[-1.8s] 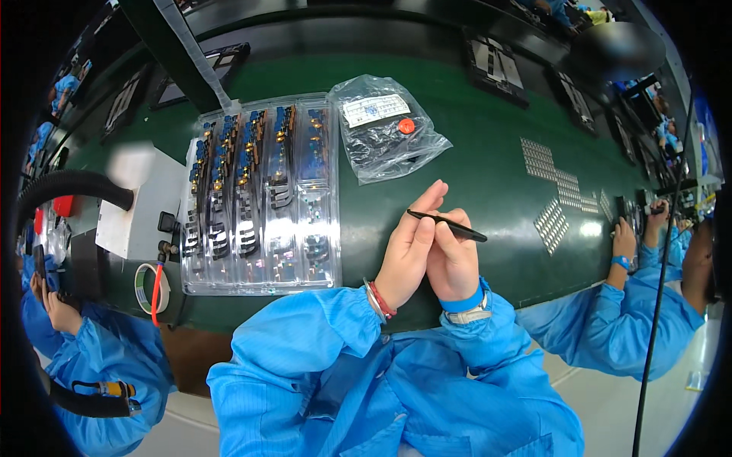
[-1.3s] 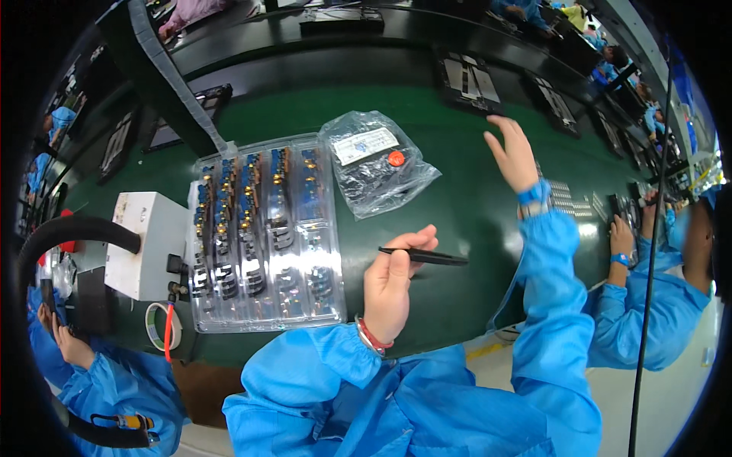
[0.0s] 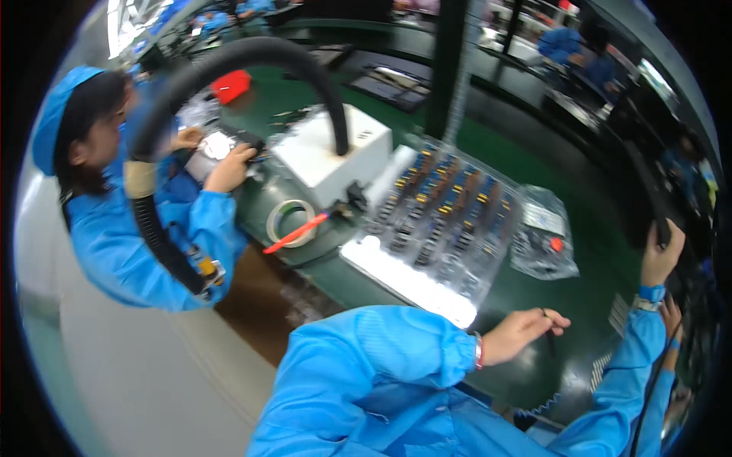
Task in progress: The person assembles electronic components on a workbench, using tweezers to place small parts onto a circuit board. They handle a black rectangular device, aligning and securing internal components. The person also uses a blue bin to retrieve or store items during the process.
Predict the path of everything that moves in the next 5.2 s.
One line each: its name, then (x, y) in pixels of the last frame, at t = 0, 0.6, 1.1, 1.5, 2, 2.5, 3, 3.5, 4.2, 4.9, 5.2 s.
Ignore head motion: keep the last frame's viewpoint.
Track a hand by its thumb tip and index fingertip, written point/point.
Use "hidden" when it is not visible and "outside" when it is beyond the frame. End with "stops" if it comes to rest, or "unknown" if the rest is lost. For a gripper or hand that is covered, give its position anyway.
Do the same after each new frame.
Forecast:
black tweezers: (549, 331) (446, 407) (502, 373) (556, 374) (588, 319) (569, 325) (571, 327) (594, 339) (540, 416) (527, 419) (537, 408)
black tablet assembly: (650, 189) (559, 346) (529, 346) (529, 346) (529, 346) (529, 346) (529, 346) (529, 346) (523, 340) stops
left hand: (549, 323)/(562, 325) (402, 389)/(444, 399) (477, 346)/(506, 345) (549, 372)/(563, 354) (539, 336)/(543, 305) (539, 337)/(549, 309) (538, 333)/(543, 305) (523, 363)/(543, 333) (473, 372)/(484, 366) (473, 185)/(477, 182) (483, 222)/(494, 211)
right hand: (657, 224)/(666, 218) (520, 359)/(521, 351) (475, 399)/(506, 368) (553, 385)/(559, 366) (575, 315)/(576, 308) (558, 323)/(558, 316) (560, 324)/(560, 318) (585, 342)/(585, 334) (531, 404)/(547, 389) (534, 396)/(545, 383) (521, 386)/(520, 371)

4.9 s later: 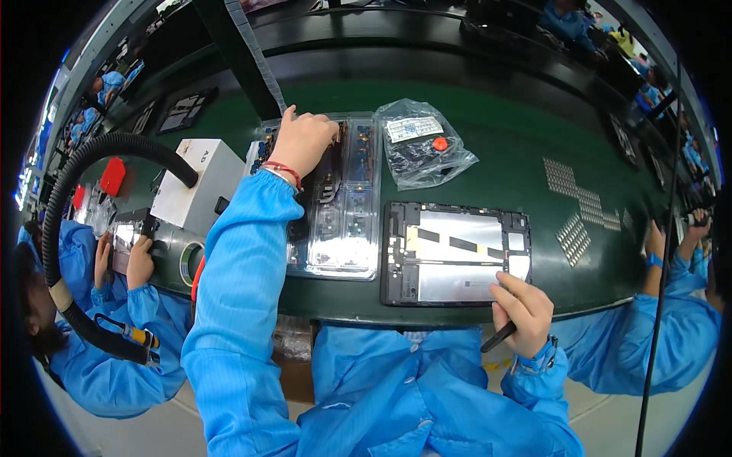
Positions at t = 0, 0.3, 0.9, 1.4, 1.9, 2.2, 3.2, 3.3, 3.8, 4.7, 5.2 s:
black tweezers: (501, 334) (499, 320) (474, 305) (461, 375) (460, 394) (453, 377) (436, 334) (449, 338) (454, 340) (477, 336) (494, 338)
thin flex cable component: hidden (315, 153) (434, 258) (462, 324) (443, 351) (407, 342) (391, 309) (403, 310) (402, 305) (421, 314) (435, 307)
left hand: (327, 139)/(330, 133) (317, 168)/(318, 152) (429, 316)/(436, 302) (419, 354)/(436, 341) (414, 372)/(428, 370) (280, 346)/(281, 344) (369, 307)/(374, 295) (381, 311)/(386, 298) (390, 305)/(395, 296) (358, 145)/(356, 143) (346, 156)/(349, 146)
right hand: (497, 305)/(498, 288) (467, 304)/(455, 290) (433, 298)/(430, 286) (439, 351)/(441, 340) (437, 378)/(437, 366) (432, 363)/(428, 347) (401, 335)/(399, 312) (405, 329)/(408, 305) (407, 315)/(412, 299) (429, 318)/(434, 305) (449, 319)/(454, 308)

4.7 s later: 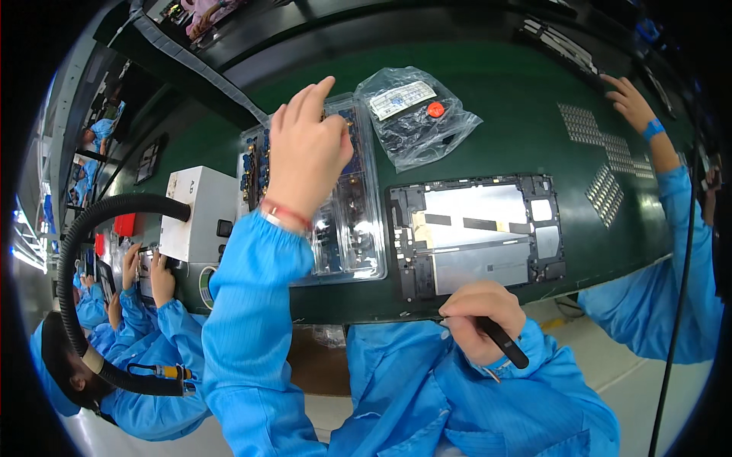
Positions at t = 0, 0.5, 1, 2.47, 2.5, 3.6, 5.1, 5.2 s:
black tweezers: (498, 338) (518, 339) (523, 199) (563, 202) (566, 204) (582, 208) (503, 220) (508, 219)
thin flex cable component: (432, 319) (448, 308) (495, 180) hidden hidden hidden hidden hidden
left hand: (337, 136)/(334, 134) (333, 147)/(335, 136) (466, 198)/(466, 176) (477, 209)/(492, 169) (476, 209)/(490, 171) (496, 218)/(495, 214) (498, 292)/(505, 268) (503, 281)/(506, 256)
right hand: (444, 320)/(445, 309) (467, 319)/(468, 310) (521, 185)/(519, 177) (565, 197)/(558, 182) (565, 196)/(560, 183) (560, 182)/(568, 161) (515, 218)/(495, 196) (519, 216)/(497, 191)

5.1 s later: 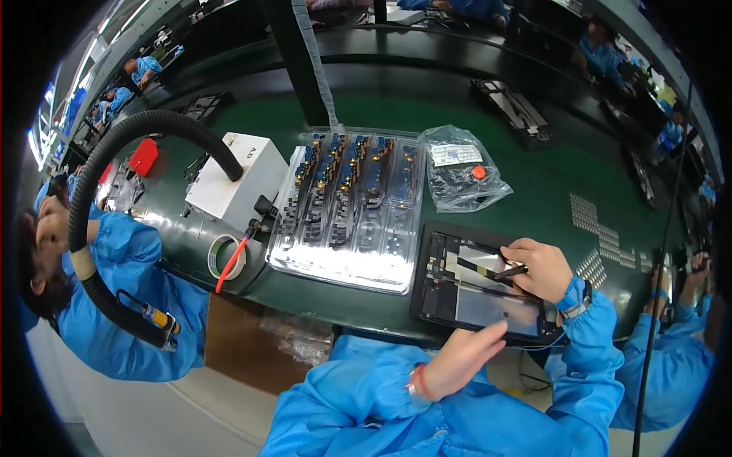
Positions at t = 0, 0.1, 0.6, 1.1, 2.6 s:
black tablet assembly: (486, 282) (488, 282) (570, 260) (534, 258) (503, 291)
left hand: (497, 325)/(504, 310) (504, 316)/(507, 299) (531, 314)/(564, 279) (513, 325)/(555, 297) (415, 347)/(433, 316)
right hand: (519, 272)/(507, 251) (523, 270)/(510, 247) (573, 226)/(581, 187) (556, 221)/(559, 185) (573, 316)/(571, 302)

